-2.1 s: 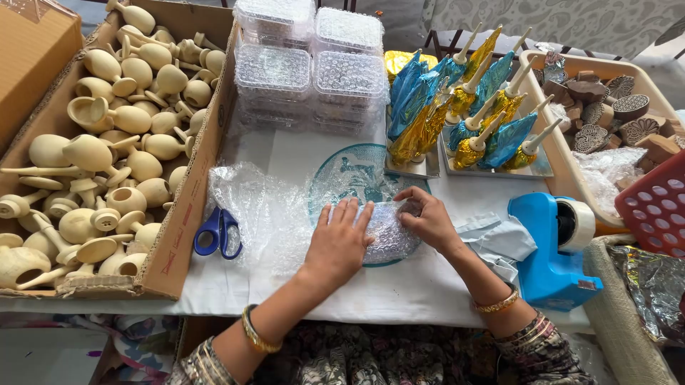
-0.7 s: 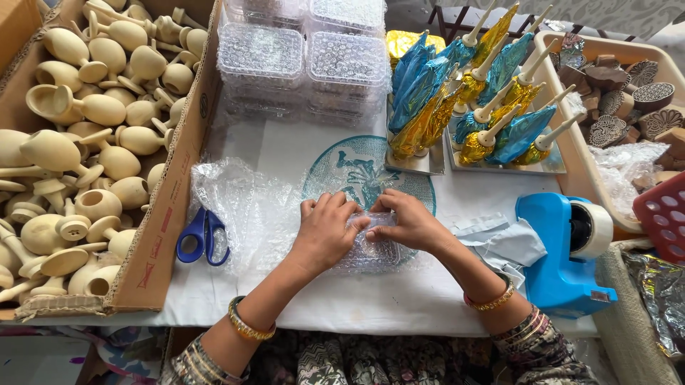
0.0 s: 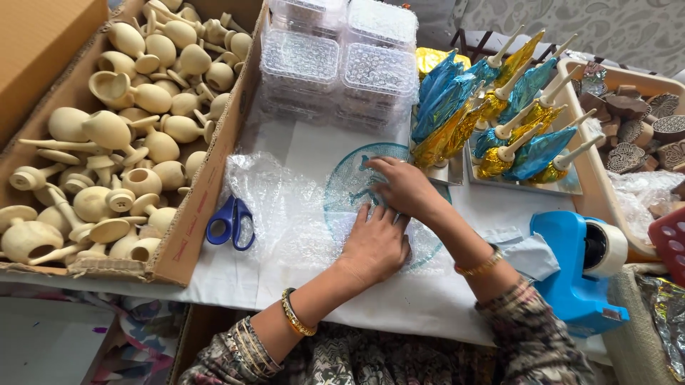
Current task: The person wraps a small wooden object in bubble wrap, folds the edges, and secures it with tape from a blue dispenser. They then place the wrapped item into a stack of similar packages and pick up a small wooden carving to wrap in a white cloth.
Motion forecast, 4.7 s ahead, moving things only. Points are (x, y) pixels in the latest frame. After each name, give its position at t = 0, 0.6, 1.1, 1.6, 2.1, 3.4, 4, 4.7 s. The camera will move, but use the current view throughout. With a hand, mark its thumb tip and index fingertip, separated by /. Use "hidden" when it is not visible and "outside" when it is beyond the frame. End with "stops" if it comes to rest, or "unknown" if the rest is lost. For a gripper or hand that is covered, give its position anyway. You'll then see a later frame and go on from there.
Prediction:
small clear plastic box: (364, 235) (369, 245) (369, 247) (367, 250) (365, 253) (366, 252) (366, 251) (371, 254)
bubble wrap sheet: (366, 214) (374, 222) (376, 229) (373, 232) (370, 234) (375, 237) (374, 242) (371, 252)
left hand: (405, 239)/(403, 208) (395, 246)/(388, 220) (362, 255)/(352, 207) (362, 247)/(351, 223) (361, 204)/(349, 192) (360, 229)/(376, 221) (352, 235)/(373, 234) (363, 279)/(367, 253)
right hand: (372, 183)/(368, 162) (393, 213)/(396, 196) (376, 262)/(379, 224) (376, 253)/(384, 228) (377, 245)/(387, 232) (377, 244)/(386, 227) (381, 245)/(386, 233) (405, 272)/(393, 261)

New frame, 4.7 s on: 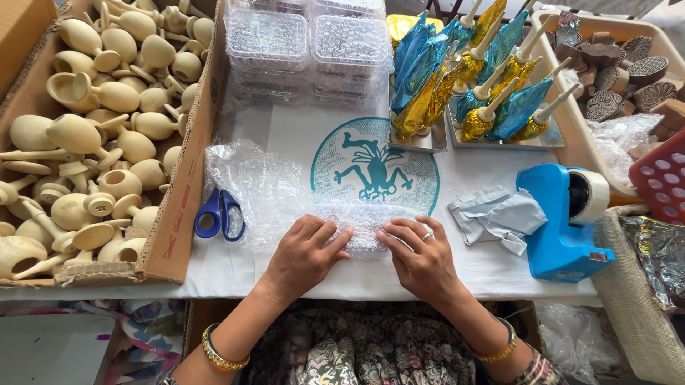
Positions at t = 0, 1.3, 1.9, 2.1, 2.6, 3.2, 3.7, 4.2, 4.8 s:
small clear plastic box: (356, 230) (360, 222) (361, 222) (358, 224) (359, 224) (358, 224) (366, 224) stops
small yellow scrap: hidden (415, 233) (415, 233) (414, 234) (411, 236) (486, 273) (552, 306) hidden hidden
right hand: (392, 243)/(379, 234) (357, 248)/(356, 237) (360, 255)/(363, 234) (381, 256)/(382, 239) (415, 232)/(408, 224) (473, 260)/(478, 261) (565, 308)/(571, 304) (591, 293)/(600, 292) (561, 281)/(568, 285)

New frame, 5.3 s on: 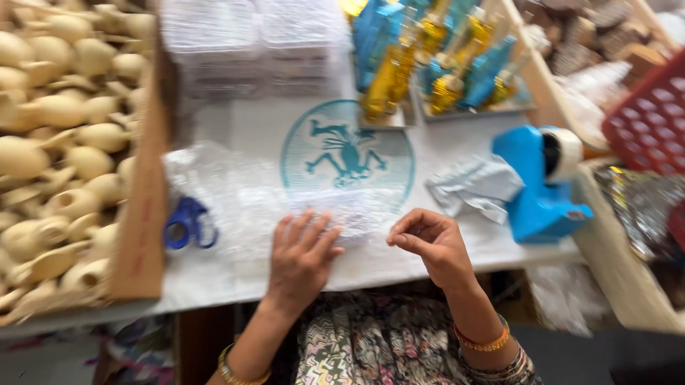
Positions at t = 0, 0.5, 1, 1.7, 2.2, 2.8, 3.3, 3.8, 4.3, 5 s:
left hand: (340, 245)/(337, 226) (315, 233)/(315, 221) (314, 207)/(313, 203) (309, 220)/(313, 212) (310, 215)/(309, 217) (314, 212)/(305, 193) (315, 211)/(312, 213) (325, 233)/(323, 236) (317, 217)/(321, 207) (343, 231)/(345, 209)
right hand: (397, 238)/(399, 234) (334, 207)/(333, 200) (328, 215)/(328, 191) (329, 213)/(336, 179) (326, 219)/(334, 184) (324, 219)/(324, 189) (327, 207)/(324, 209) (337, 193)/(337, 201) (332, 214)/(332, 211) (626, 262)/(633, 264)

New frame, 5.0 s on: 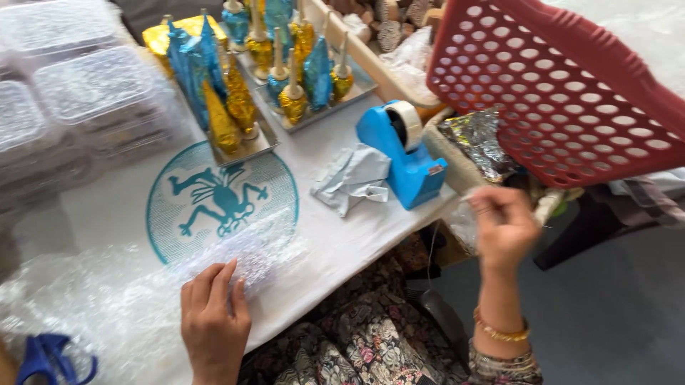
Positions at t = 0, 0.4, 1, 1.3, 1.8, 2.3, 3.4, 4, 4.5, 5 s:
small clear plastic box: (230, 265) (229, 265) (232, 270) (229, 268) (229, 267) (229, 266) (232, 263) (215, 277) stops
bubble wrap sheet: (230, 263) (232, 262) (234, 268) (232, 265) (231, 264) (231, 263) (233, 263) (212, 279) (217, 276) (219, 276)
piece of clear tape: hidden hidden hidden hidden (430, 148) (437, 176) (386, 216) (238, 276) (238, 263) (290, 249)
left hand: (240, 281)/(231, 260) (241, 282)/(237, 267) (242, 283)/(237, 271) (239, 284)/(235, 271) (241, 286)/(238, 272) (241, 286)/(237, 274) (242, 284)/(241, 262) (246, 292)/(211, 259) (230, 290)/(223, 284) (221, 289)/(219, 292)
right hand: (477, 194)/(481, 194) (528, 194)/(534, 185) (535, 189)/(532, 182) (441, 158)/(450, 128) (438, 149)/(456, 125) (441, 172)/(482, 121) (391, 210)/(405, 194) (253, 285)/(235, 265) (252, 259)/(245, 244) (296, 255)/(291, 242)

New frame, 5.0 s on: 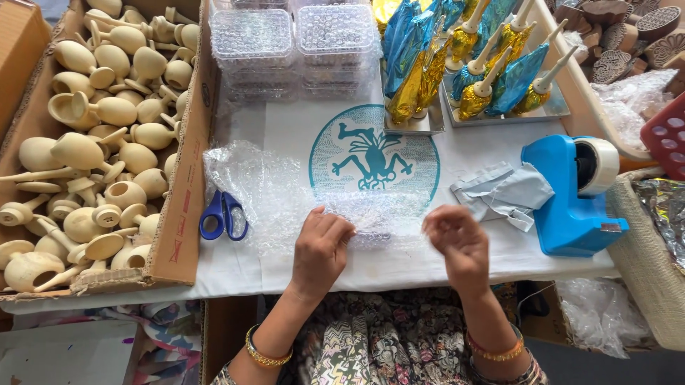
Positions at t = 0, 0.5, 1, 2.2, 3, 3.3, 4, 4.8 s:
piece of clear tape: (426, 227) (362, 221) (361, 212) hidden hidden hidden hidden hidden
right hand: (427, 235)/(430, 221) (393, 265)/(368, 215) (390, 257)/(380, 234) (392, 270)/(373, 229) (366, 237)/(358, 205) (370, 245)/(360, 220) (363, 236)/(358, 203) (369, 244)/(371, 221)

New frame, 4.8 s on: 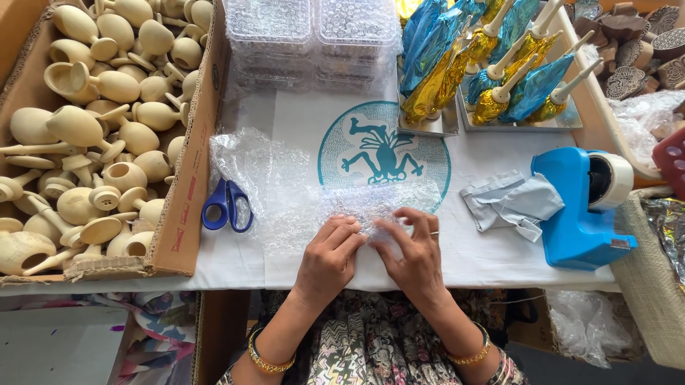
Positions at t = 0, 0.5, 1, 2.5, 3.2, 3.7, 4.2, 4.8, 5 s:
small clear plastic box: (361, 214) (367, 214) (375, 212) (361, 219) (357, 223) (370, 222) (374, 231) (388, 219) (382, 221)
bubble wrap sheet: (359, 214) (367, 214) (372, 212) (349, 218) (348, 222) (357, 222) (369, 231) (375, 219) (369, 221)
left hand: (355, 241)/(363, 235) (357, 241)/(376, 222) (389, 232)/(391, 219) (385, 230)/(392, 222) (376, 242)/(401, 222) (390, 241)/(404, 223) (346, 274)/(337, 234) (412, 254)/(414, 213) (405, 246)/(408, 219)
right hand: (372, 244)/(376, 221) (417, 214)/(438, 179) (410, 223)/(426, 184) (398, 215)/(397, 187) (401, 215)/(429, 178) (404, 205)/(417, 178) (414, 210)/(428, 183) (415, 208)/(431, 172) (415, 216)/(429, 176)

